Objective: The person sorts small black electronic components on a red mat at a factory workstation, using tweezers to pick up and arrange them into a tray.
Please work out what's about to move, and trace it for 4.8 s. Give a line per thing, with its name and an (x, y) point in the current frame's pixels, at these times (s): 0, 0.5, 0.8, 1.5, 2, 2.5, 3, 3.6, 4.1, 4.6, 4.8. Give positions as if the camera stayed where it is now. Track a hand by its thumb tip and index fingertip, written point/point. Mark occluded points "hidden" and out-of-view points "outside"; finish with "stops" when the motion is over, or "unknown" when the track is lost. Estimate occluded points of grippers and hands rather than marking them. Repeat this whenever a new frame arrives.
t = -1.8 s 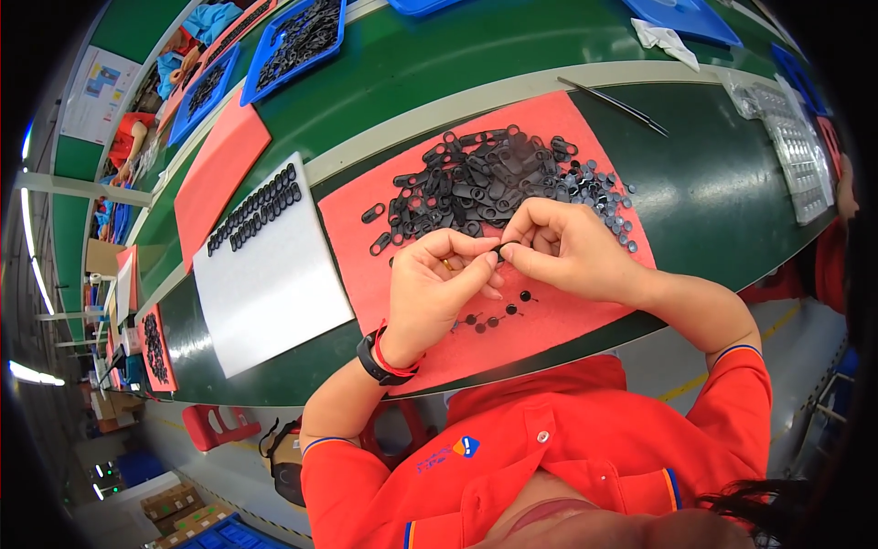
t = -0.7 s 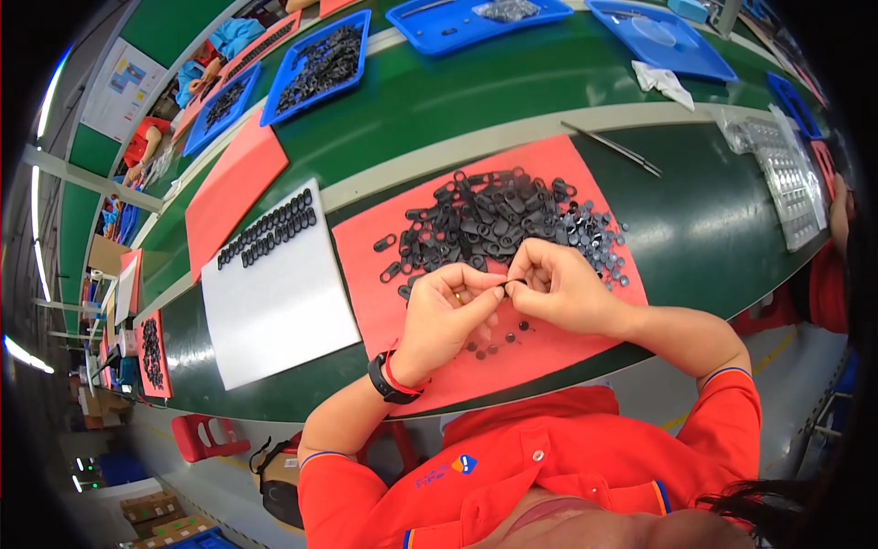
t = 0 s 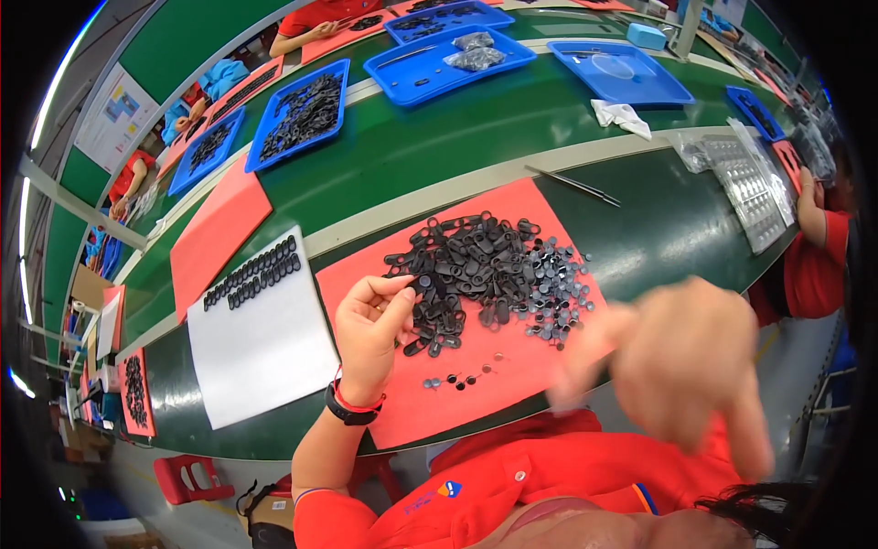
black oval plastic housing: (420, 283) (418, 284) (418, 268) (376, 261) (452, 303) (460, 301) (226, 288) (233, 292) (231, 301) stops
left hand: (411, 291)/(412, 283) (410, 281)/(410, 273) (405, 275)/(408, 265) (364, 273)/(368, 264) (440, 308)/(437, 302) (446, 307)/(447, 299) (227, 285)/(226, 277) (228, 286)/(225, 282) (164, 427)/(168, 455) outside (448, 527)/(445, 502)
right hand: (709, 473)/(678, 433) (701, 503)/(726, 471) (686, 496)/(717, 470) (651, 479)/(680, 462) (466, 308)/(455, 292) (464, 301)/(468, 295) (513, 305)/(505, 292) (534, 262)/(531, 252) (778, 515)/(776, 486) unknown

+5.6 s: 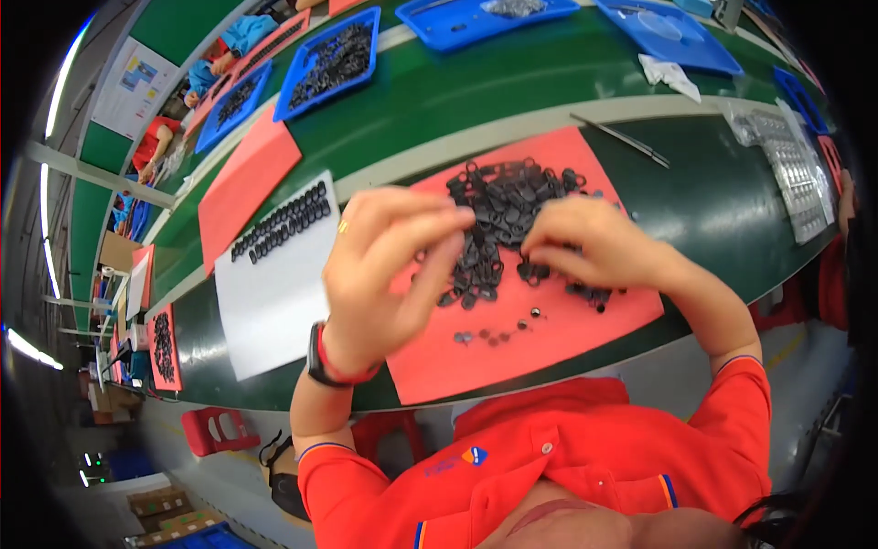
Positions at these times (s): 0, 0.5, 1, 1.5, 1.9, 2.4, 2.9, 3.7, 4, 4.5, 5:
small round wired disc: (535, 313) (535, 313) (536, 313) hidden hidden hidden (530, 246) (525, 244) hidden hidden hidden
left hand: (449, 247)/(464, 231) (483, 264)/(485, 255) (519, 273)/(509, 269) (507, 256)/(502, 251) (515, 263)/(518, 255) (505, 250)/(510, 236) (502, 247)/(509, 235) (507, 254)/(517, 240) (505, 253)/(520, 242) (505, 254)/(521, 243) (512, 258)/(522, 245)
right hand: (545, 260)/(540, 253) (546, 293)/(541, 285) (547, 320)/(547, 305) (550, 319)/(554, 300) (556, 320)/(558, 309) (560, 316)/(554, 309) (542, 243)/(539, 235) (534, 248)/(538, 245) (534, 246)/(540, 244) stops

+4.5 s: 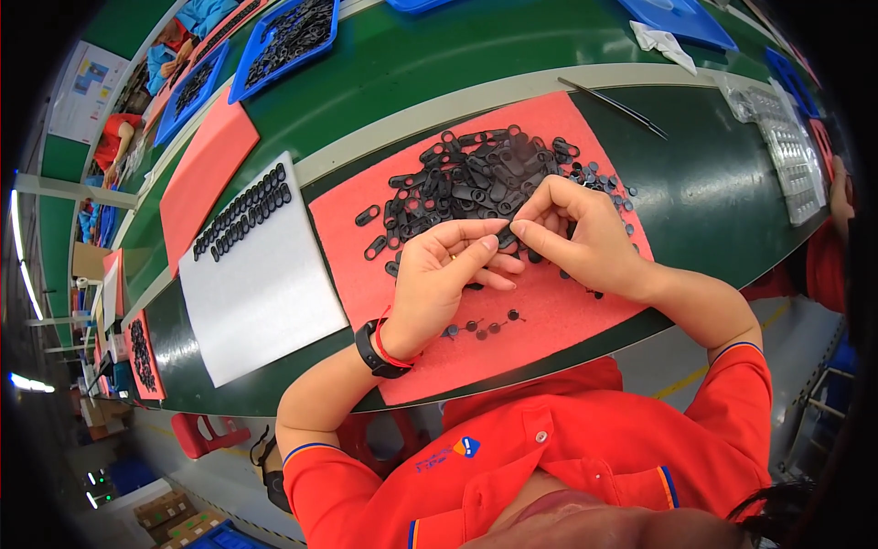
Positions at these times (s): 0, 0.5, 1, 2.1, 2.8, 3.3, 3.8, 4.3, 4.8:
black oval plastic housing: (505, 236) (507, 239) (506, 245) (524, 263) (514, 255) (188, 251) (208, 261) stops
left hand: (490, 237)/(507, 222) (497, 241)/(508, 224) (495, 245)/(507, 233) (509, 275)/(511, 266) (478, 260)/(488, 248) (186, 240)/(188, 234) (208, 250)/(208, 246) (196, 243)/(194, 239) (388, 264)/(383, 252)
right hand: (522, 228)/(530, 224) (521, 230)/(534, 228) (521, 240)/(536, 232) (525, 276)/(538, 268) (525, 274)/(526, 259) (528, 274)/(523, 261) (528, 278)/(523, 271) (523, 281)/(517, 275) (533, 310)/(523, 298)

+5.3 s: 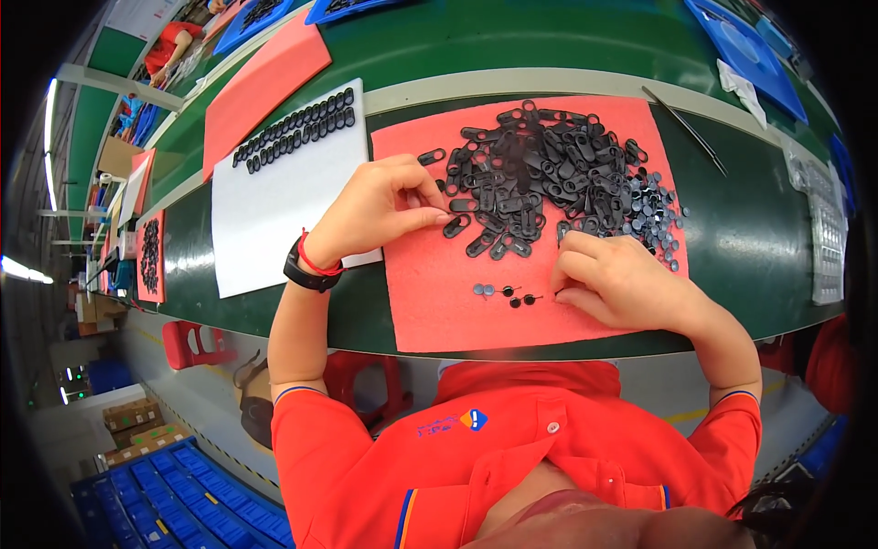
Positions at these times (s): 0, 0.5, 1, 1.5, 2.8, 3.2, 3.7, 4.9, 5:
black oval plastic housing: (461, 206) (566, 200) (560, 203) (561, 210) (562, 216) (554, 220) (551, 225) (552, 250) (555, 255)
small round wired disc: (557, 264) (565, 234) (572, 201) hidden hidden hidden hidden hidden hidden
left hand: (440, 216)/(436, 202) (553, 196)/(558, 190) (541, 203)/(558, 191) (546, 214)/(560, 196) (547, 221)/(558, 211) (535, 225)/(546, 212) (527, 227)/(536, 217) (527, 252)/(524, 248) (527, 256)/(525, 254)
right hand: (570, 292)/(570, 282) (586, 241)/(572, 224) (586, 212)/(580, 201) (582, 213)/(583, 205) (575, 220)/(593, 219) (563, 231)/(571, 220) (550, 235)/(563, 231) (540, 259)/(564, 248) (542, 262)/(563, 252)

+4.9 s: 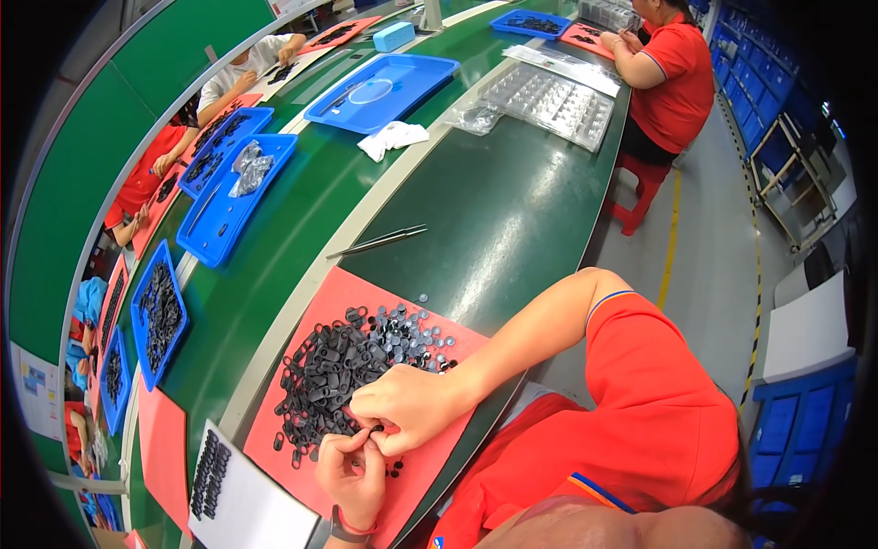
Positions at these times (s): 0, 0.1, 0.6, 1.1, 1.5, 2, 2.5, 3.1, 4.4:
black oval plastic housing: (376, 430) (380, 431) (348, 421) (352, 421) (377, 421) (248, 493) (211, 531) (211, 518) (204, 525)
left hand: (373, 440)/(366, 443) (375, 443)/(369, 445) (354, 422)/(356, 405) (358, 418)/(359, 405) (381, 423)/(377, 418) (263, 453)/(253, 443) (204, 518)/(201, 515) (205, 506)/(200, 505) (370, 444)/(362, 441)
right hand: (380, 438)/(382, 420) (383, 438)/(383, 422) (365, 410)/(373, 409) (370, 408)/(378, 403) (397, 395)/(399, 390) (384, 390)/(384, 388) (385, 412)/(384, 411) (389, 414)/(387, 414) (418, 457)/(402, 452)

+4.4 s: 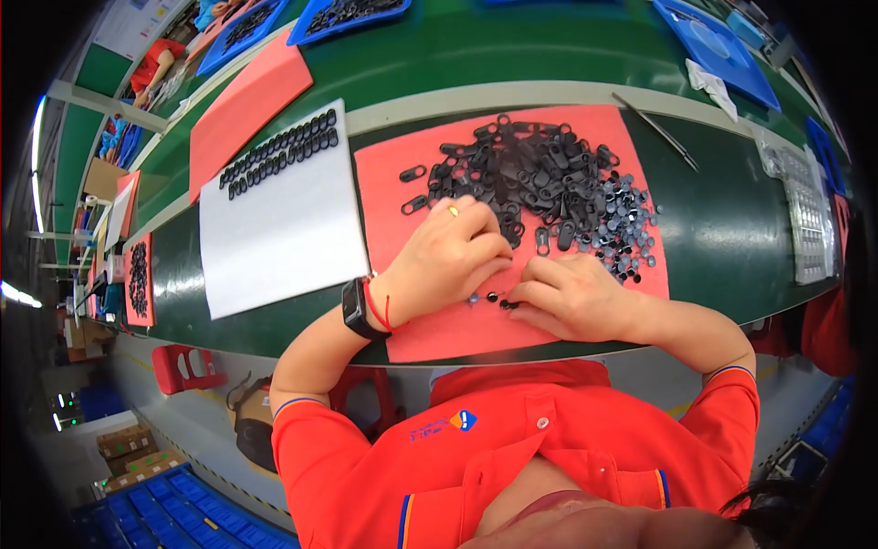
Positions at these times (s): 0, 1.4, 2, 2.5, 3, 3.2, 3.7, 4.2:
small round wired disc: (505, 303) hidden hidden hidden hidden hidden (532, 263) (533, 248)
left hand: (500, 262)/(503, 252) outside outside outside (506, 223)/(510, 212) (501, 215)/(496, 204) (503, 223)/(509, 208) (500, 219)/(503, 207)
right hand: (521, 313)/(521, 297) (517, 313)/(520, 298) (517, 312)/(522, 295) (518, 316)/(521, 299) (516, 315)/(521, 294) (523, 312)/(528, 299) (536, 273)/(532, 260) (545, 255)/(541, 240)

